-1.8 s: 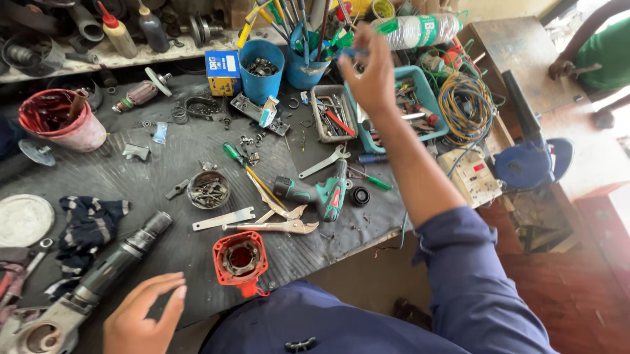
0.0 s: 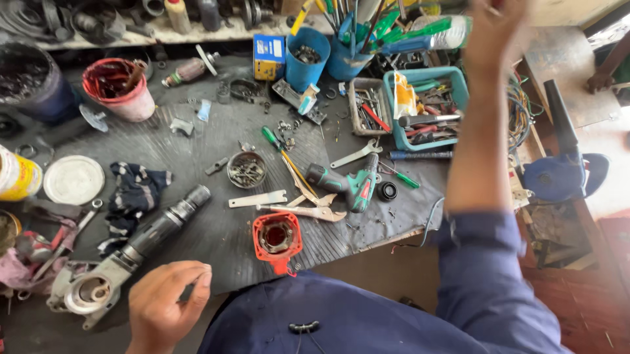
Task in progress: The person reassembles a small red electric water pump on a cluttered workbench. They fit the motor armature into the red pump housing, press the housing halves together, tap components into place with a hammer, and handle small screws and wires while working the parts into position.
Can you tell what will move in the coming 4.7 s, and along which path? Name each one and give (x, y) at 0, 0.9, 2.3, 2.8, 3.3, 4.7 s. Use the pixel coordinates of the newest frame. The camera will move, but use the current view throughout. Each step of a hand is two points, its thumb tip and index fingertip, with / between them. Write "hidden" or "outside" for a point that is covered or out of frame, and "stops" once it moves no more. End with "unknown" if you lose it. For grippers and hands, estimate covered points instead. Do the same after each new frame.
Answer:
screwdriver with wrapped handle: (495, 5) (292, 264) (207, 303) (260, 297) (262, 237) (257, 222)
left hand: (206, 271)/(202, 270) (287, 279)/(297, 230) (280, 320)/(281, 314) (282, 301)/(266, 283) (247, 235)/(239, 204) (243, 208)/(238, 180)
right hand: outside (305, 271)/(310, 249) (271, 307)/(259, 285) (281, 328)/(264, 261) (282, 258)/(279, 252) (278, 249)/(280, 235)

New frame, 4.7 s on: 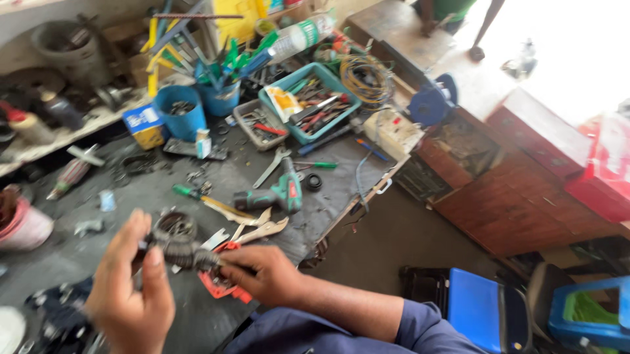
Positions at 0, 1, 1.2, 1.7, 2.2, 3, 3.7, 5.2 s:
red motor housing: (222, 275) (218, 273) (216, 274) (217, 276) (220, 291) (222, 293) (223, 294) (223, 273)
screwdriver with wrapped handle: (185, 256) (171, 277) (174, 278) (160, 269) (182, 268) (191, 271) (176, 276) (135, 351)
left hand: (156, 246)/(136, 224) (154, 259)/(145, 252) (156, 256)/(148, 251) (139, 249)/(131, 241) (173, 267)/(186, 234) (179, 254)/(204, 255) (166, 263)/(200, 266) (184, 259)/(160, 225)
right hand: (225, 272)/(222, 260) (214, 300)/(212, 242) (214, 301)/(210, 243) (213, 303)/(209, 251) (213, 306)/(215, 280) (213, 310)/(208, 268) (215, 308)/(210, 275) (236, 263)/(230, 251)

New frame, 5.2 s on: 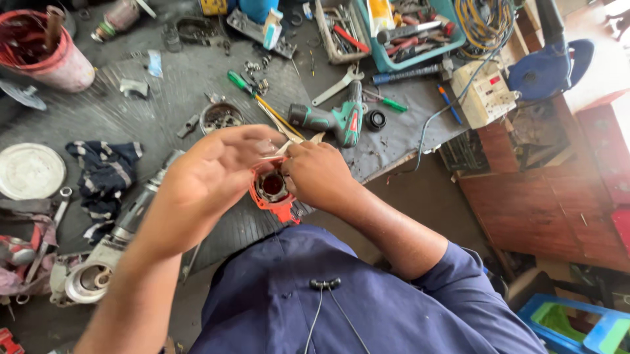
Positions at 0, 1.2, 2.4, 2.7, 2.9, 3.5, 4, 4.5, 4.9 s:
left hand: (250, 166)/(233, 119) (246, 210)/(241, 192) (253, 200)/(246, 191) (250, 203)/(244, 192) (248, 200)/(242, 184) (246, 208)/(240, 172) (249, 212)/(243, 178) (258, 202)/(248, 168) (263, 195)/(257, 185)
right hand: (284, 181)/(280, 166) (278, 196)/(283, 187) (275, 221)/(277, 183) (275, 221)/(275, 187) (273, 218)/(274, 182) (271, 222)/(268, 183) (278, 223)/(275, 189) (279, 217)/(276, 181) (290, 187)/(279, 178)

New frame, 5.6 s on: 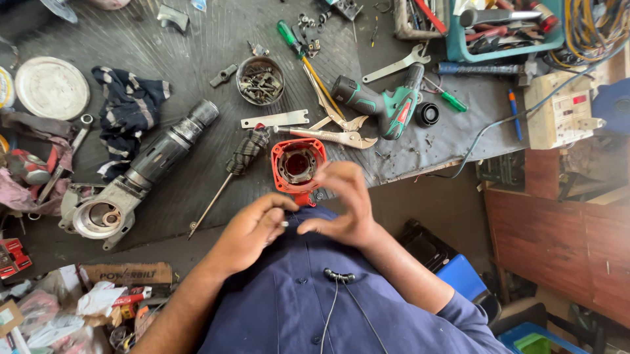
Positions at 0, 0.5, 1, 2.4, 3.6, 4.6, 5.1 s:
red motor housing: (298, 167) (297, 164) (292, 165) (309, 181) (300, 167) stops
long brass screw: (283, 224) hidden hidden (210, 152) stops
left hand: (277, 210)/(288, 211) (250, 189)/(257, 205) (258, 191)/(260, 197) (251, 182)/(253, 162) (267, 199)/(265, 193) (109, 196)/(103, 195) (40, 181)/(37, 181)
right hand: (298, 229)/(319, 175) (285, 207)/(309, 135) (281, 208)/(302, 142) (303, 218)/(326, 159) (326, 191)/(366, 150) (343, 176)/(352, 166) (307, 193)/(314, 177)

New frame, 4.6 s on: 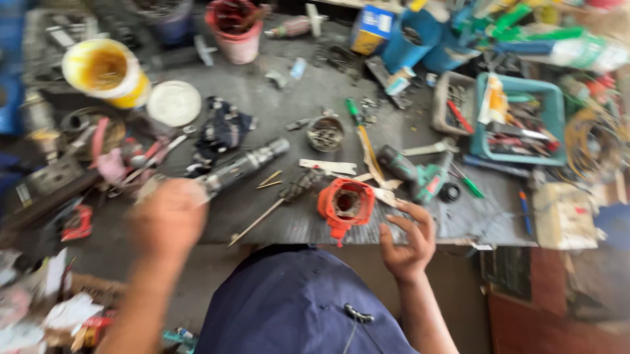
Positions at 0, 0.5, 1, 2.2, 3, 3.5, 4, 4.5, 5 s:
red motor housing: (345, 205) (345, 208) (343, 207) (355, 203) (367, 200) (350, 212) (348, 220) (338, 224) (345, 210)
red-headed hammer: (136, 159) (136, 159) (126, 159) (316, 219) (297, 282) (314, 218) (293, 221) (304, 274) (301, 212)
left hand: (197, 191)/(193, 189) (137, 169)/(132, 169) (130, 164)/(113, 159) (302, 244)/(298, 226) (312, 243)/(309, 224) (298, 245)/(290, 229) (285, 241)/(278, 230) (303, 265)/(299, 249) (287, 239)/(280, 230)
right hand: (382, 225)/(392, 217) (348, 232)/(358, 219) (329, 235)/(343, 217) (363, 223)/(369, 222) (371, 220)/(379, 219) (362, 236)/(366, 228) (337, 253)/(358, 230) (344, 247)/(354, 236) (342, 236)/(357, 222)

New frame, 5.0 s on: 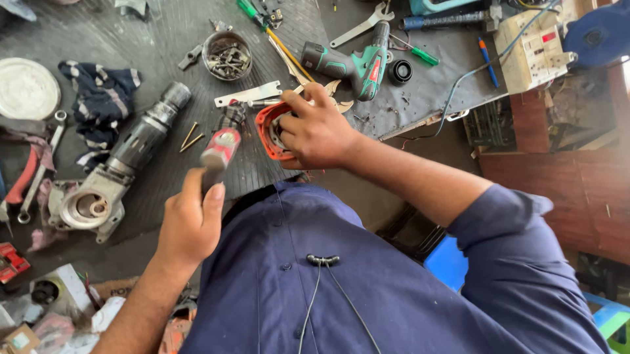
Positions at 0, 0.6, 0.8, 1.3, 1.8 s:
red motor housing: (278, 131) (290, 143) (284, 137) (284, 136) (279, 124)
red-headed hammer: (219, 154) (238, 163) (234, 164) (244, 224) (248, 151)
left hand: (220, 189)/(212, 181) (233, 190)/(234, 193) (232, 191)/(231, 188) (247, 223)/(237, 207) (237, 186)/(227, 176)
right hand: (283, 160)/(293, 140) (306, 152)/(305, 143) (303, 153)/(305, 141) (303, 147)/(306, 142) (301, 132)/(306, 126)

